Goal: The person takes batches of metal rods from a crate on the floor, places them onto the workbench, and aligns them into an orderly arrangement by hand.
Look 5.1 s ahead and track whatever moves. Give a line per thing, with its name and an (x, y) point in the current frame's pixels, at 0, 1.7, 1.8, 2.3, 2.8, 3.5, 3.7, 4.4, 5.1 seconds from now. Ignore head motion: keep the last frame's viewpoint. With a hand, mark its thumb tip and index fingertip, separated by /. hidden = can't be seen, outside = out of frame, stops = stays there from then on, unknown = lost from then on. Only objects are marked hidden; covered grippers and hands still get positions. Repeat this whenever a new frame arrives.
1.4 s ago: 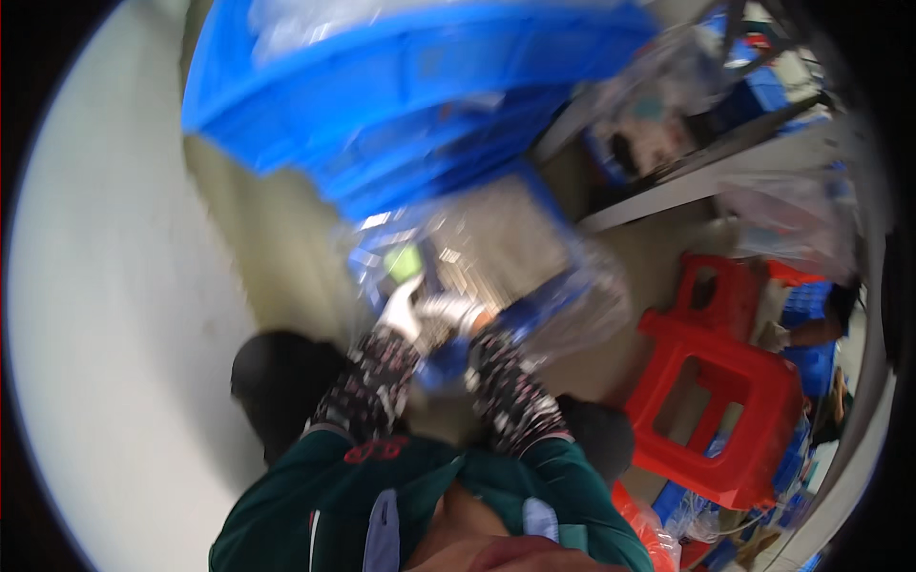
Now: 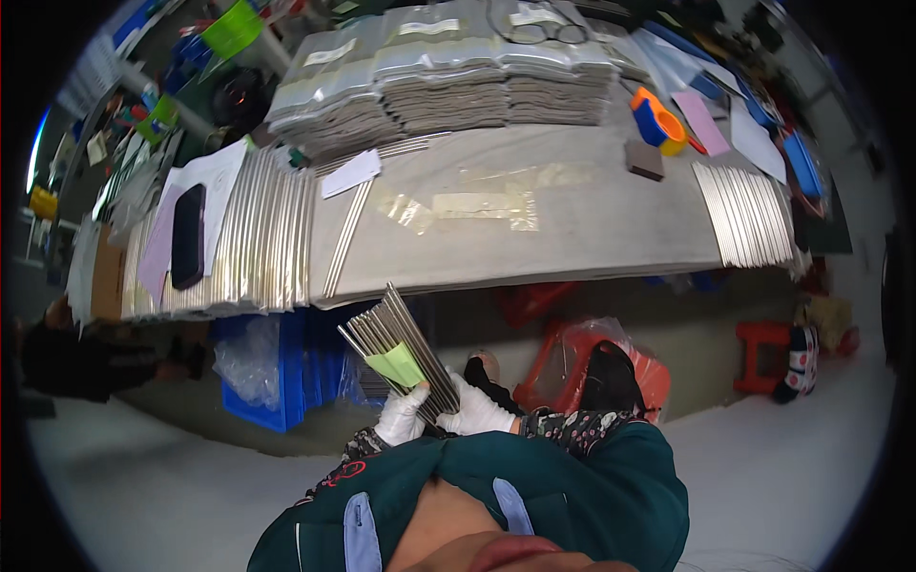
bundle of metal rods: (401, 357) (744, 183) (740, 181) (753, 191) (754, 181) hidden hidden hidden hidden
green paper note: (396, 365) (744, 172) (740, 170) (748, 190) (749, 186) (753, 196) (753, 196) (761, 183) (724, 133)
left hand: (428, 384)/(429, 363) (738, 199)/(738, 200) (745, 214)/(743, 217) (710, 195)/(718, 183) (705, 202)/(710, 182) (705, 204)/(711, 183) (704, 204)/(712, 184) (703, 201)/(709, 180) (699, 208)/(705, 188)
right hand: (436, 414)/(440, 369) (762, 217)/(765, 213) (771, 232)/(771, 226) (784, 218)/(781, 220) (757, 183)/(766, 182) (726, 138)/(722, 139) (731, 154)/(730, 155) (763, 189)/(766, 190) (736, 195)/(735, 191)

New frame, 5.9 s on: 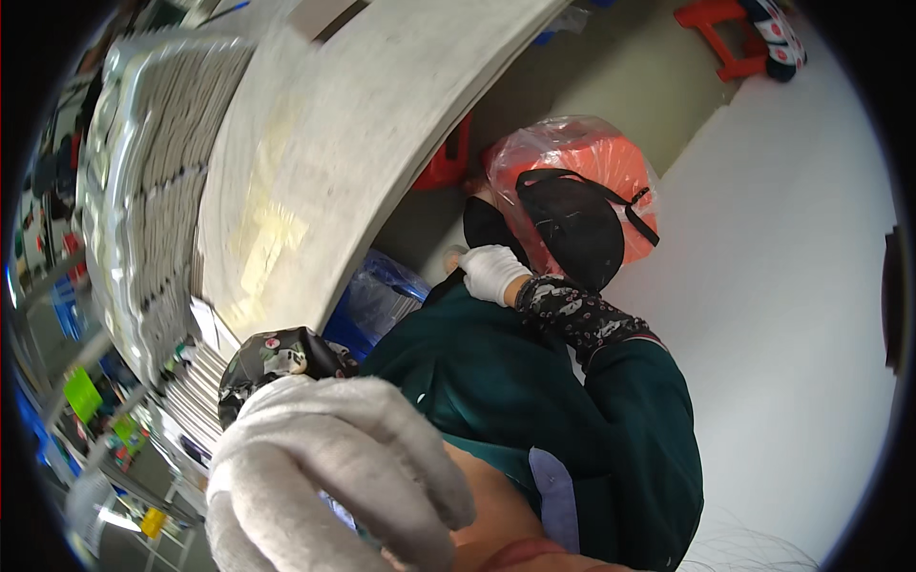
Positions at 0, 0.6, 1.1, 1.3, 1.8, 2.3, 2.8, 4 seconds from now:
clear plastic crate liner: (379, 293) (379, 293) (379, 293) (379, 293) (406, 307) (406, 306) (404, 320) (411, 313)
left hand: outside (338, 567)/(339, 558) (429, 401)/(424, 398) (422, 388)/(420, 387) (428, 362)/(421, 375) (427, 358)/(429, 355) (413, 367)/(409, 368) (428, 331)/(433, 328)
right hand: (470, 274)/(472, 271) (456, 349)/(455, 342) (441, 341)/(442, 335) (436, 338)/(437, 333) (455, 341)/(447, 335) (445, 339)/(446, 335) (449, 345)/(450, 340) (430, 324)/(431, 322)

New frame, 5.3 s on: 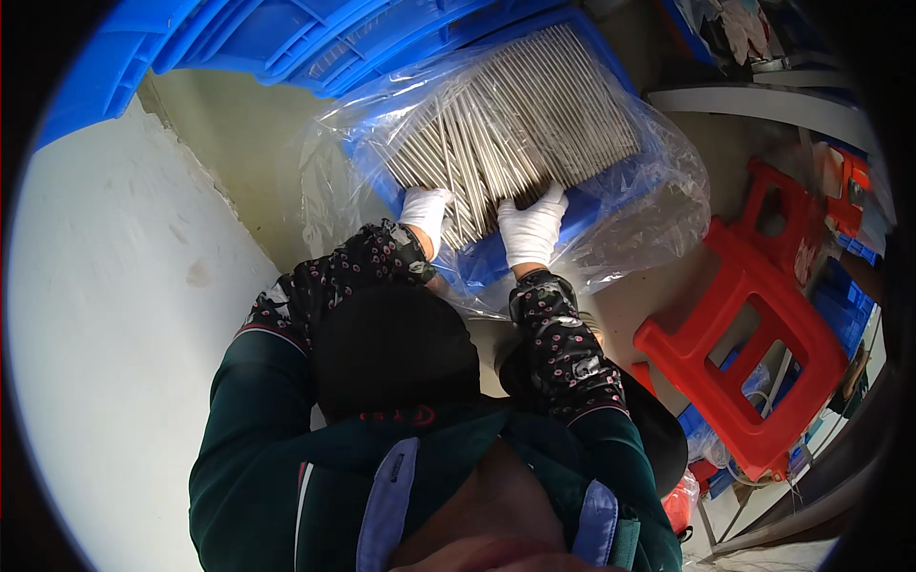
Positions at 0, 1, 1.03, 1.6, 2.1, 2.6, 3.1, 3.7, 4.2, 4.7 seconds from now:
bundle of metal rods: (458, 169) (450, 172) (450, 171) (450, 173) (453, 176) (452, 185) (454, 198) (686, 273) hidden hidden
left hand: (445, 191)/(439, 192) (455, 187)/(450, 187) (456, 187)/(452, 187) (455, 195)/(456, 196) (472, 182)/(479, 186) (448, 169)/(460, 174) (440, 159)/(452, 160) (691, 283)/(704, 243) unknown
right hand: (511, 198)/(549, 184) (473, 204)/(510, 197) (473, 204)/(508, 197) (474, 212)/(507, 202) (488, 200)/(497, 196) (478, 191)/(476, 210) (439, 214)/(454, 181) (648, 423)/(700, 294) unknown

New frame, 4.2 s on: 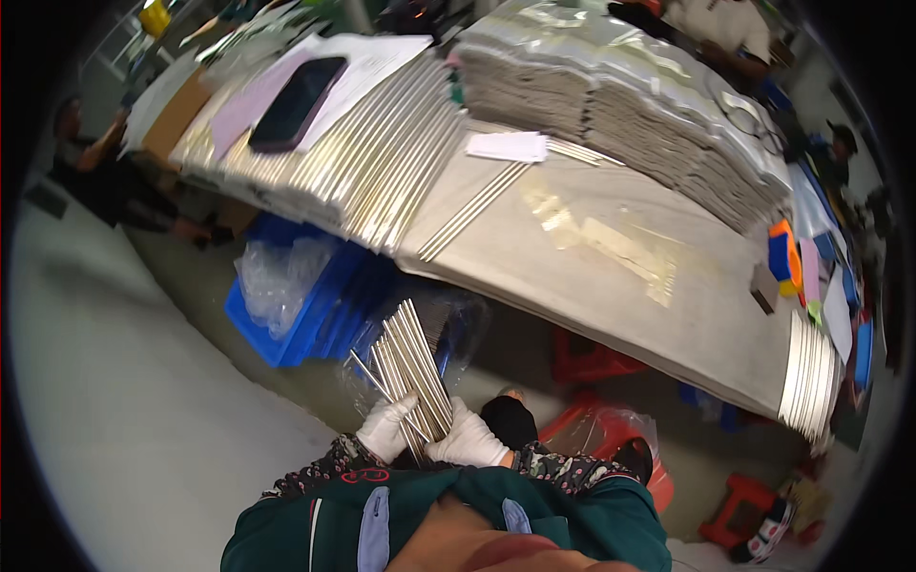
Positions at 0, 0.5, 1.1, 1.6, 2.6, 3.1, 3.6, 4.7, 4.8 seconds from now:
bundle of metal rods: (409, 379) (592, 324) (754, 339) (810, 362) (830, 353) (837, 361) (833, 358) hidden hidden
left hand: (412, 396)/(420, 382) (603, 338)/(605, 329) (766, 324)/(761, 332) (817, 350)/(814, 355) (831, 344)/(818, 321) (833, 377)/(839, 352) (823, 376)/(834, 358) (821, 370)/(832, 351) (810, 376)/(815, 362)
right hand: (424, 441)/(439, 409) (565, 422)/(590, 385) (741, 374)/(743, 365) (806, 383)/(808, 375) (838, 382)/(843, 378) (842, 384)/(845, 378) (838, 386)/(843, 386) (831, 414)/(826, 415) (827, 397)/(827, 392)

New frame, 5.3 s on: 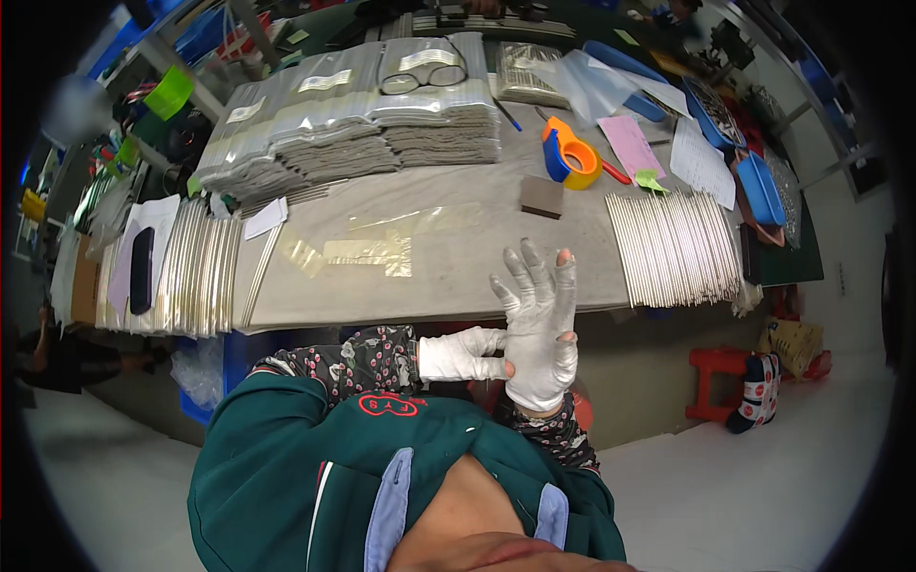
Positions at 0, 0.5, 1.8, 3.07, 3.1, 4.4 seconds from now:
left hand: (513, 369)/(532, 354) (357, 498)/(354, 490) (323, 448)/(321, 445) (161, 365)/(136, 344) (155, 365)/(131, 346) (203, 284)/(165, 246)
right hand: (574, 334)/(563, 247) (293, 435)/(241, 400) (451, 359)/(452, 357) (426, 398)/(427, 396) (435, 399)/(436, 397) (438, 390)/(441, 389)

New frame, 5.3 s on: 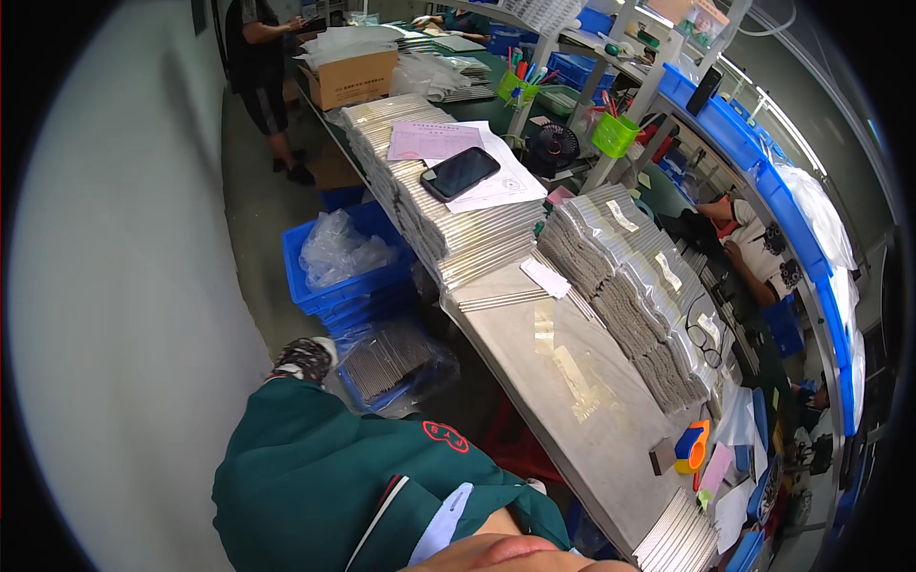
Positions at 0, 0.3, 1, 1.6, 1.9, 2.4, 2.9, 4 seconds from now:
left hand: (337, 367)/(343, 369) (343, 411)/(345, 406) (386, 435)/(386, 432) (390, 426)/(395, 416) (381, 426)/(384, 421) (353, 420)/(351, 416) (372, 441)/(374, 439) (368, 380)/(370, 378)
right hand: (520, 489)/(520, 491) (524, 476)/(523, 475) (517, 479)/(518, 482) (520, 476)/(520, 477) (512, 482)/(512, 483) (501, 490)/(502, 491) (482, 479)/(483, 480) (374, 408)/(373, 404)

